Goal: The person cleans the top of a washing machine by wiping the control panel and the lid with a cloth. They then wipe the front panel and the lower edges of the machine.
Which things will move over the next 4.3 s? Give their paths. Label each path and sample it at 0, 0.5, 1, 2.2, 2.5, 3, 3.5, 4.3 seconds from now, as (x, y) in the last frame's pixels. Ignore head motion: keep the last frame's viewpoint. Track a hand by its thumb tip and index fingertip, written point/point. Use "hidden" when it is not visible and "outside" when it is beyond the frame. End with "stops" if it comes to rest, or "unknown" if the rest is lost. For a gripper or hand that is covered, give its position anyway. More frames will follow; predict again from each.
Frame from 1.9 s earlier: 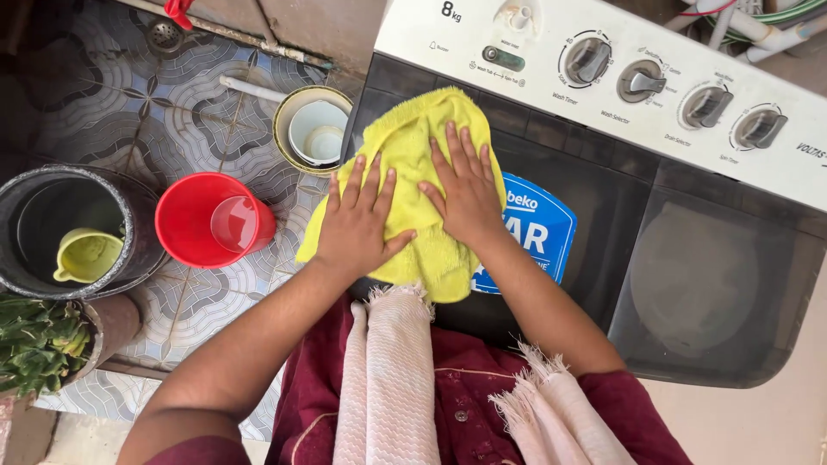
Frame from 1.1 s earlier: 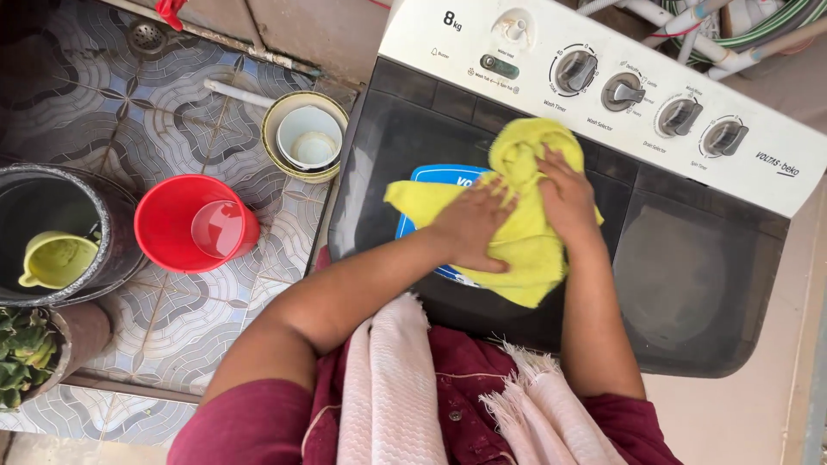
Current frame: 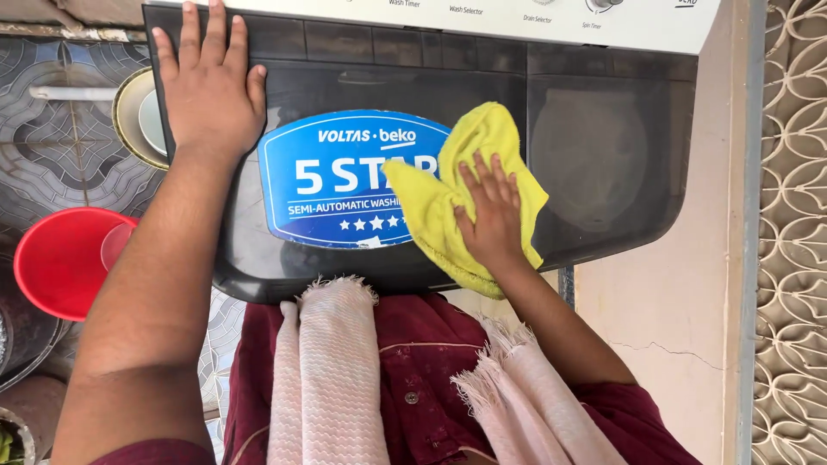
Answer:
yellow cleaning cloth: (470, 200) (486, 110) (451, 225) (353, 205) (495, 218) (483, 171) (476, 149) (488, 202)
left hand: (259, 68)/(232, 21) (255, 68)/(229, 22) (258, 70)/(233, 21) (255, 71)/(248, 42) (263, 75)/(250, 38) (304, 89)/(289, 38) (335, 156)/(320, 109) (292, 116)/(273, 79)
right hand: (451, 209)/(457, 166) (473, 96)/(492, 57) (433, 232)/(433, 192) (340, 219)/(330, 173) (484, 210)/(503, 178) (469, 153)/(491, 121) (466, 136)/(479, 104) (502, 207)/(494, 184)

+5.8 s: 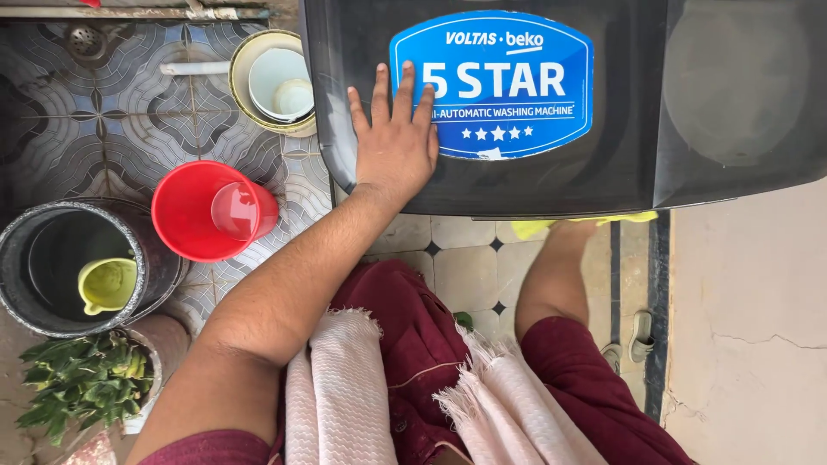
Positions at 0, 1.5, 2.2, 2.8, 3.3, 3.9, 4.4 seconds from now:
yellow cleaning cloth: (556, 223) (457, 250) (513, 303) (456, 259) (475, 266) (444, 254) (497, 278)
left hand: (429, 130)/(424, 87) (435, 135)/(426, 93) (437, 136)/(428, 96) (422, 128)/(413, 93) (421, 129)/(413, 94) (416, 128)/(405, 97) (497, 258)/(512, 218)
right hand: (587, 182)/(570, 160) (503, 237)/(477, 223) (542, 279)/(545, 268) (497, 242)/(493, 227) (510, 252)/(498, 232) (484, 247)/(465, 224) (534, 273)/(537, 251)

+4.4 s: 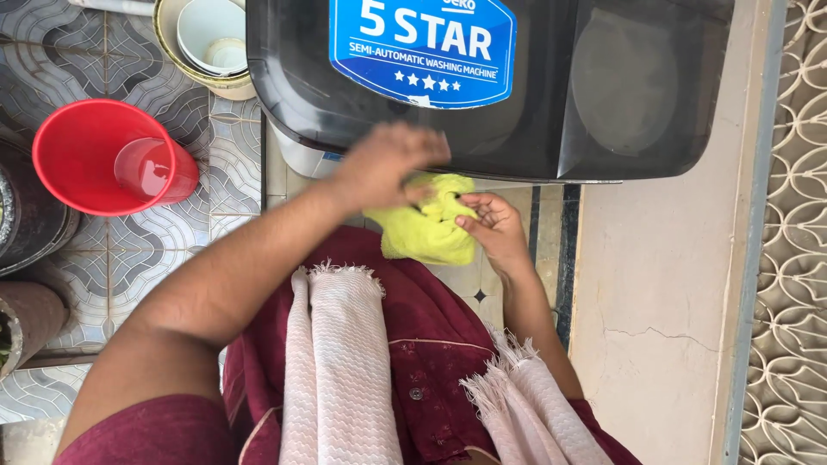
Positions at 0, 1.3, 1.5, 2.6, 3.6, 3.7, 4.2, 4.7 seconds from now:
yellow cleaning cloth: (428, 222) (469, 228) (488, 221) (513, 211) (392, 201) (439, 202) (553, 206) (425, 217)
left hand: (429, 195)/(447, 155) (417, 107)/(415, 68) stops
right hand: (463, 218)/(467, 197) (496, 188)/(497, 175) (449, 182)/(448, 162) (565, 189)/(564, 186) (410, 181)/(405, 168) (472, 179)/(468, 181) (612, 185)/(617, 179) (464, 183)/(461, 179)

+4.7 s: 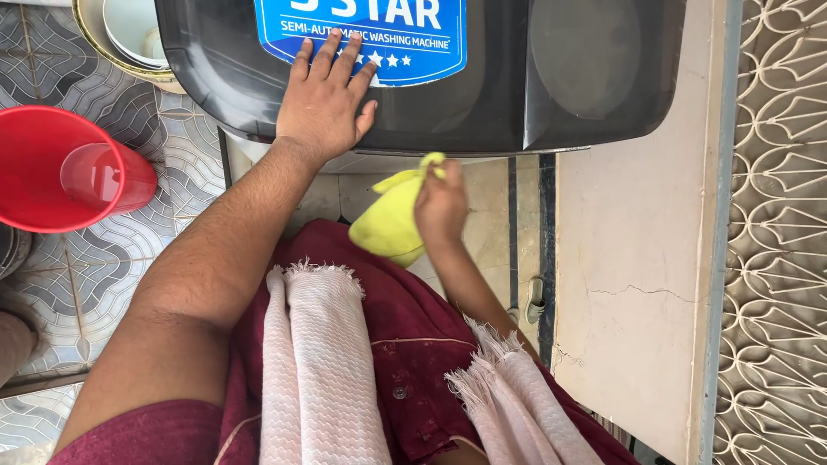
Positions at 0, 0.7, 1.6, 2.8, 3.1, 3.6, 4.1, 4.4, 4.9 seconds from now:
yellow cleaning cloth: (394, 216) (318, 213) (340, 196) (330, 189) (348, 189) (495, 190) (413, 194) (353, 193) (501, 186)
right hand: (430, 177)/(427, 174) (336, 182)/(326, 165) (376, 179)/(369, 164) (346, 185)/(333, 160) (408, 183)/(398, 166) (518, 175)/(518, 170) (452, 185)/(449, 166) (388, 188)/(382, 168) (544, 172)/(541, 164)

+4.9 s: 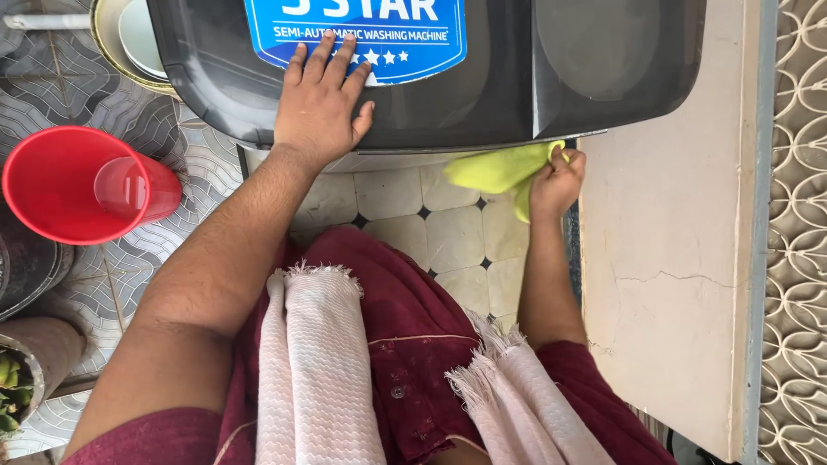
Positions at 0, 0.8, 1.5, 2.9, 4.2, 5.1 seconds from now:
yellow cleaning cloth: (508, 173) (349, 206) (328, 161) (389, 172) (464, 173) (312, 100)
left hand: (368, 105)/(363, 61) (358, 99)/(352, 60) (255, 59)/(242, 20) (250, 65)/(247, 29) (228, 64)/(226, 40) (241, 96)/(237, 60)
right hand: (552, 157)/(549, 147) (375, 178)/(364, 163) (347, 185)/(316, 166) (402, 173)/(387, 154) (480, 172)/(493, 151) (310, 169)/(288, 127)

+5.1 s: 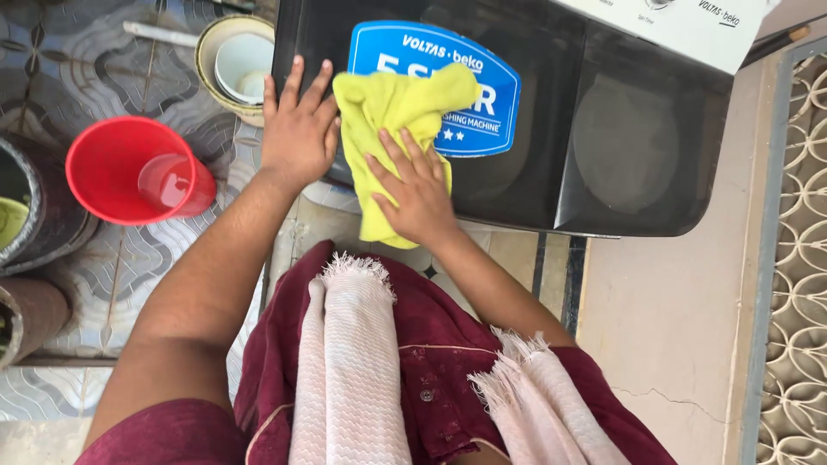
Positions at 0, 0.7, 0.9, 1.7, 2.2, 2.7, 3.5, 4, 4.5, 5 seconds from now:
yellow cleaning cloth: (394, 139) (481, 179) (573, 133) (589, 75) (385, 13) (534, 136) (610, 171) (432, 153) (570, 199) (543, 212)
left hand: (335, 123)/(340, 93) (378, 157)/(385, 122) (378, 159)/(384, 121) (374, 156)/(380, 119) (384, 165)/(364, 110) (405, 177)/(390, 111) (396, 164)/(390, 121) (381, 161)/(389, 123) (381, 164)/(390, 123) (377, 158)/(388, 117)
right hand: (374, 197)/(367, 157) (479, 211)/(474, 179) (537, 143)/(566, 109) (558, 45)/(620, 22) (342, 31)/outside (509, 132)/(518, 95) (594, 159)/(616, 134) (385, 221)/(386, 182) (550, 194)/(572, 170) (515, 227)/(529, 201)

